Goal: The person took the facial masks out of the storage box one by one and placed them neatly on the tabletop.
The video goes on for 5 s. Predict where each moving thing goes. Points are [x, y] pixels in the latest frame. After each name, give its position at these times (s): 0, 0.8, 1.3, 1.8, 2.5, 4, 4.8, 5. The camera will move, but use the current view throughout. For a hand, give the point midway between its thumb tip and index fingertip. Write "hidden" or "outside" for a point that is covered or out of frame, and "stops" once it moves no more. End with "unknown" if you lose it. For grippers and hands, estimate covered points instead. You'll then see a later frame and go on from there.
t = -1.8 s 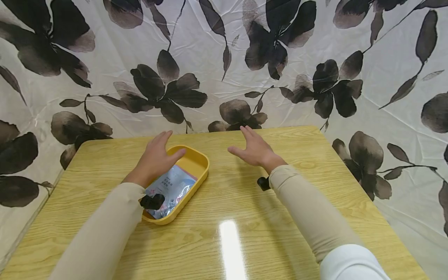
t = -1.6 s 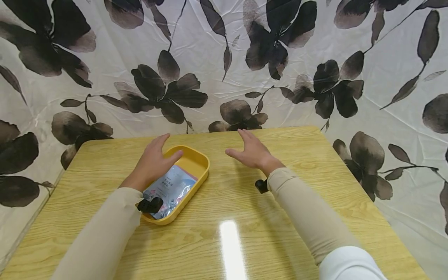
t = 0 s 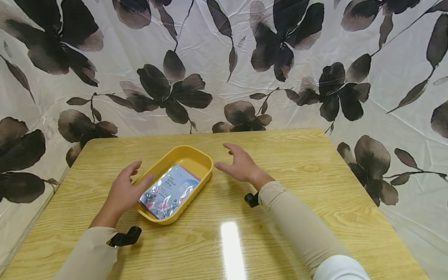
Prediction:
left hand: [142, 167] [140, 182] [140, 185] [137, 188] [133, 189] stops
right hand: [213, 153] [204, 154] [193, 158] [182, 163] [174, 169] [169, 175] [164, 185] [165, 190]

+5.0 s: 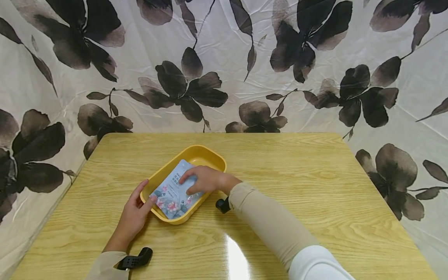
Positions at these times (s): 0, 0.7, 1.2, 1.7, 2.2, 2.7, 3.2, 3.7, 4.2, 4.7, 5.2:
blue facial mask packet with pink flowers: [178, 188] [182, 182] [191, 176] [197, 173] [205, 168] [219, 162] [234, 158] [242, 155] [251, 153] [255, 153] [255, 151]
right hand: [178, 188] [184, 180] [194, 174] [200, 171] [208, 166] [223, 160] [238, 156] [246, 155] [255, 153] [257, 151] [257, 149]

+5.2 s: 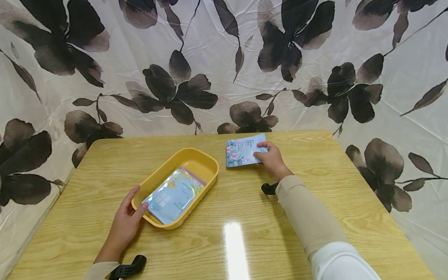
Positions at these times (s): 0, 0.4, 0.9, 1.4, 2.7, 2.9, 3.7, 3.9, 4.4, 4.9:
right hand: [249, 150] [247, 150] [246, 151] [246, 151] [249, 150] [249, 149] [249, 147] [246, 145] [234, 142] [221, 143]

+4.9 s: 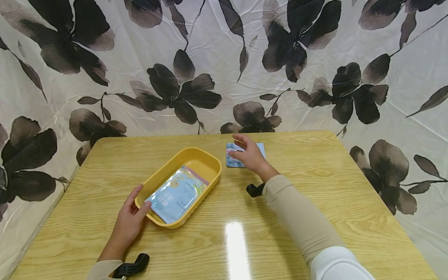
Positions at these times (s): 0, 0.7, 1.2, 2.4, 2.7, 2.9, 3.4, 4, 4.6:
right hand: [225, 143] [204, 151] [192, 160] [185, 178] [185, 179] [184, 178] [180, 177] [177, 182] [170, 191]

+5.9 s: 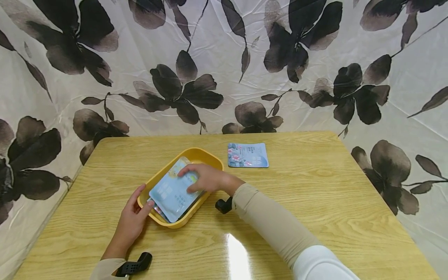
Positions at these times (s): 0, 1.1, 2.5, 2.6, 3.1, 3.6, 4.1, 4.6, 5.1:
light blue facial mask packet with yellow flowers: [177, 189] [192, 170] [235, 153] [240, 153] [257, 152] [272, 154] [283, 155] [290, 154] [290, 154]
right hand: [177, 183] [194, 164] [237, 150] [241, 150] [257, 150] [272, 151] [283, 151] [291, 150] [291, 150]

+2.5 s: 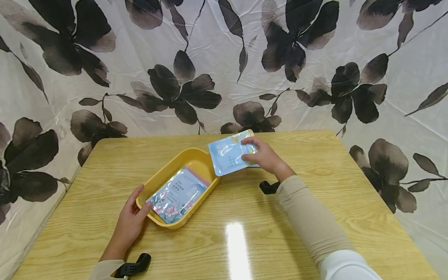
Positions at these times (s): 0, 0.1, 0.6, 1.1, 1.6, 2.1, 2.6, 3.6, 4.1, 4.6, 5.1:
light blue facial mask packet with yellow flowers: [234, 152] [238, 153] [256, 151] [271, 153] [282, 154] [289, 154] [289, 153] [284, 153] stops
right hand: [235, 150] [239, 150] [256, 149] [271, 151] [281, 151] [289, 150] [290, 149] [287, 149] [289, 148] stops

